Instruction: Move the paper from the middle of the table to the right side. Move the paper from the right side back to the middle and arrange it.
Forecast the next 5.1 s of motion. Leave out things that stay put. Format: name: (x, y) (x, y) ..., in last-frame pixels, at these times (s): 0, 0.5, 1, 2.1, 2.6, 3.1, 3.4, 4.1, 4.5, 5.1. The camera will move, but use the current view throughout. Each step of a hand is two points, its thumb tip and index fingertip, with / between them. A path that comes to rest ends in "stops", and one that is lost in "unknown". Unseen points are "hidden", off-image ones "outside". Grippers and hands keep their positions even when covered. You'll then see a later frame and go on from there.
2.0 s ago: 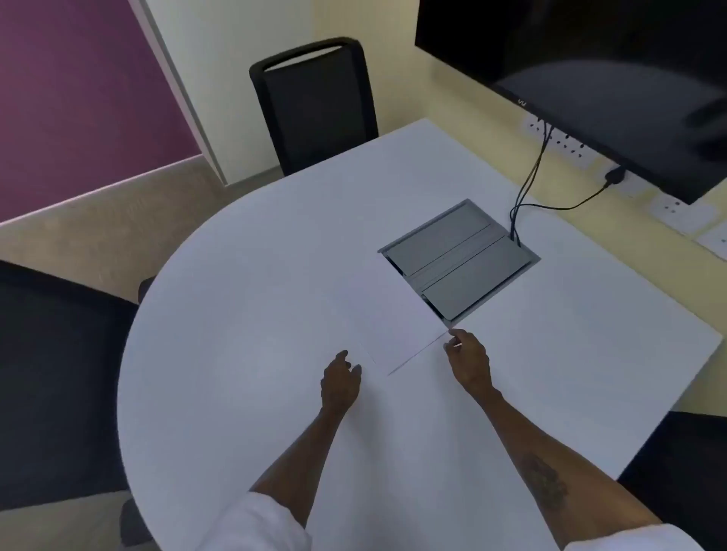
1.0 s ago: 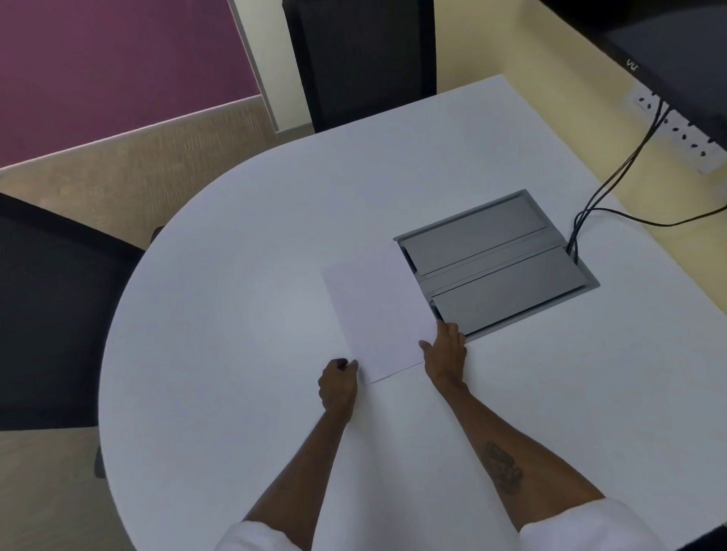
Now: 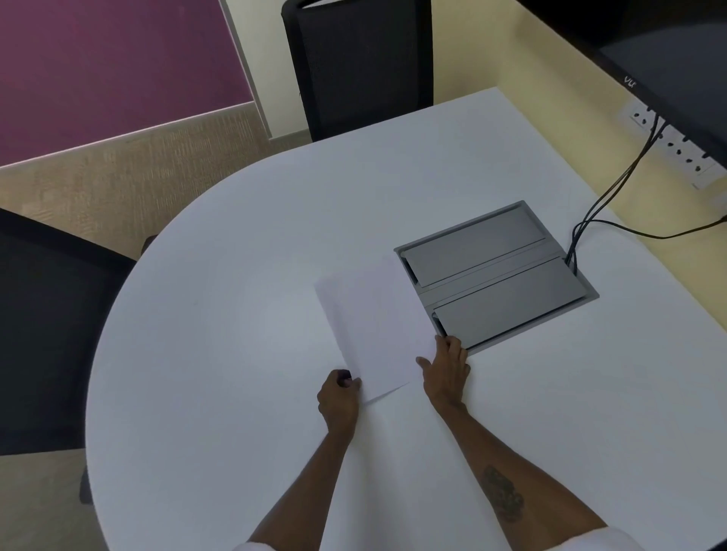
white paper sheet: (378, 325) (381, 323) (420, 337) (576, 422) (581, 431) (578, 432) (583, 426) stops
dark purple marker: (343, 377) (341, 378) (373, 389) (552, 483) (558, 494) (551, 491) (531, 484) (377, 412) (337, 386) (343, 381)
left hand: (358, 384)/(354, 377) (352, 382)/(349, 378) (383, 387)/(384, 384) (569, 491)/(566, 490) (575, 502)/(576, 502) (570, 499)/(570, 503) (552, 493)/(547, 494) (384, 417)/(383, 409) (346, 392)/(340, 384) (357, 377)/(353, 381)
right hand: (420, 359)/(438, 341) (430, 353)/(443, 340) (482, 360)/(480, 356) (656, 450)/(652, 444) (656, 451)/(653, 445) (651, 450)/(648, 444) (656, 445)/(660, 441) (476, 397)/(478, 388) (437, 360)/(442, 344) (425, 358)/(439, 339)

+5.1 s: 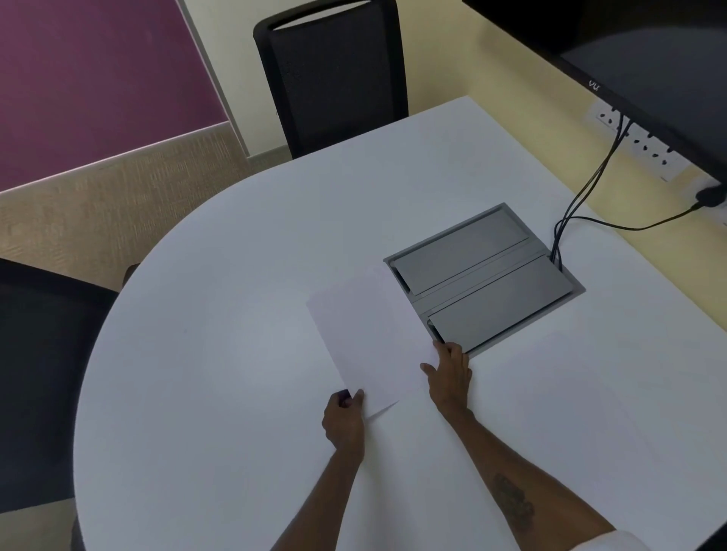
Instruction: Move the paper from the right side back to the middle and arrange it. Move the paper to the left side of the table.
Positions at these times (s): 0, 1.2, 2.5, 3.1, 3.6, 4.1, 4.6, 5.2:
white paper sheet: (374, 340) (346, 373) (208, 476) (190, 422) (197, 392) (227, 364) stops
dark purple marker: (344, 398) (273, 429) (61, 529) (66, 416) (106, 353) (146, 321) (168, 314) (169, 311)
left hand: (359, 392)/(354, 397) (286, 434)/(286, 423) (61, 537)/(80, 524) (65, 422)/(80, 418) (103, 357)/(114, 358) (145, 326)/(151, 328) (167, 319)/(171, 320) (171, 317)/(174, 318)
right hand: (425, 367)/(437, 346) (390, 411)/(388, 407) outside (167, 505)/(169, 501) (164, 454)/(164, 457) (192, 420)/(195, 420) (201, 410)/(204, 410) (201, 405)/(198, 407)

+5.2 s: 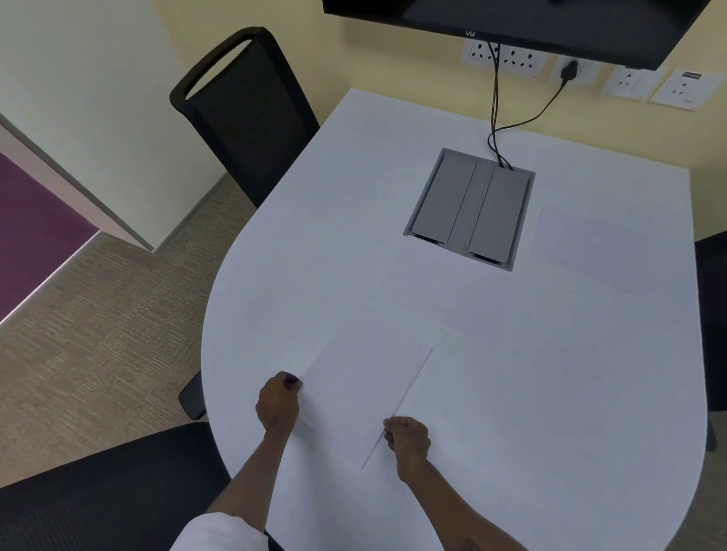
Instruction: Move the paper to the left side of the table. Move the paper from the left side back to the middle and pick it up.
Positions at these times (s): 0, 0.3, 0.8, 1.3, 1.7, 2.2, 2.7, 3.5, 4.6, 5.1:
white paper sheet: (445, 290) (445, 290) (445, 290) (445, 290) (445, 290) (445, 290) (445, 290) (434, 294) (459, 307) (456, 316)
dark purple marker: (290, 382) (288, 381) (288, 383) (287, 382) (324, 379) (420, 357) (463, 349) (463, 334) (444, 350) (413, 363)
left hand: (296, 384)/(296, 385) (292, 384)/(294, 385) (289, 390)/(293, 384) (292, 390)/(292, 382) (328, 381)/(329, 380) (428, 357)/(426, 355) (473, 348)/(476, 349) (472, 329)/(476, 331) (453, 352)/(454, 361) (424, 363)/(419, 359)
right hand: (385, 427)/(386, 427) (381, 425)/(381, 426) (381, 425)/(382, 427) (383, 424)/(385, 432) (408, 413)/(411, 423) (472, 349)/(473, 348) (511, 298)/(513, 288) (489, 293)/(495, 269) (521, 310)/(519, 304) (523, 355)/(522, 349)

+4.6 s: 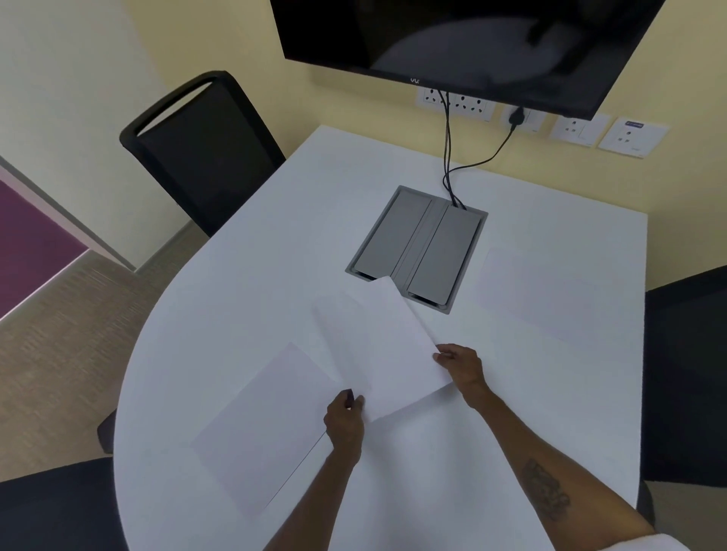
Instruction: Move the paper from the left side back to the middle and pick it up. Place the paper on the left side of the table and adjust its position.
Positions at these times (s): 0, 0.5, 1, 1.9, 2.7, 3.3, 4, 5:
white paper sheet: (390, 350) (371, 369) (326, 426) outside outside outside (65, 255) (203, 189)
dark purple marker: (350, 399) (305, 413) (232, 471) outside outside outside outside (183, 154)
left hand: (359, 401)/(359, 411) (314, 415)/(314, 409) (238, 478)/(247, 469) outside outside outside outside/(9, 238) (180, 154)/(188, 157)
right hand: (436, 360)/(437, 353) (419, 411)/(422, 405) (369, 510)/(374, 495) outside outside outside (50, 312)/(60, 309) (180, 225)/(187, 227)

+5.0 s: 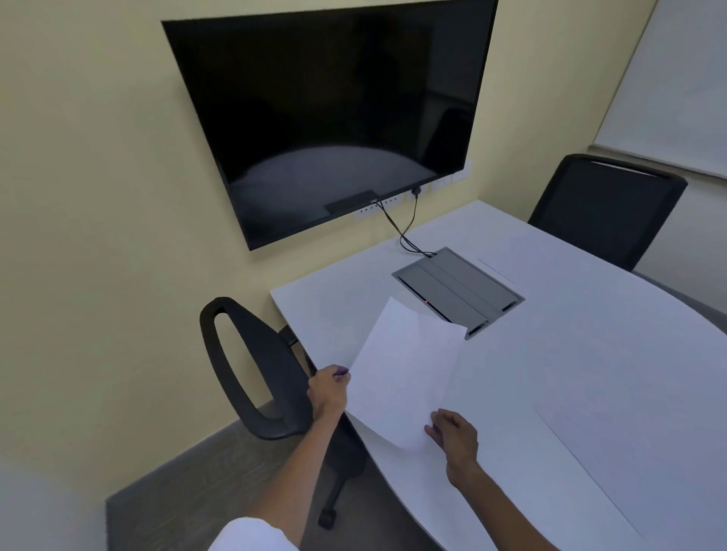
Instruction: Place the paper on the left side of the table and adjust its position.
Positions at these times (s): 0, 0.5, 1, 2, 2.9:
white paper sheet: (403, 371) (398, 344) (387, 327) (393, 328) (394, 328)
dark purple marker: (340, 373) (349, 329) (345, 313) stops
left hand: (343, 374)/(343, 371) (349, 332)/(352, 333) (347, 314)/(348, 317) stops
right hand: (430, 418)/(430, 414) (415, 378)/(414, 380) (398, 357)/(398, 359) stops

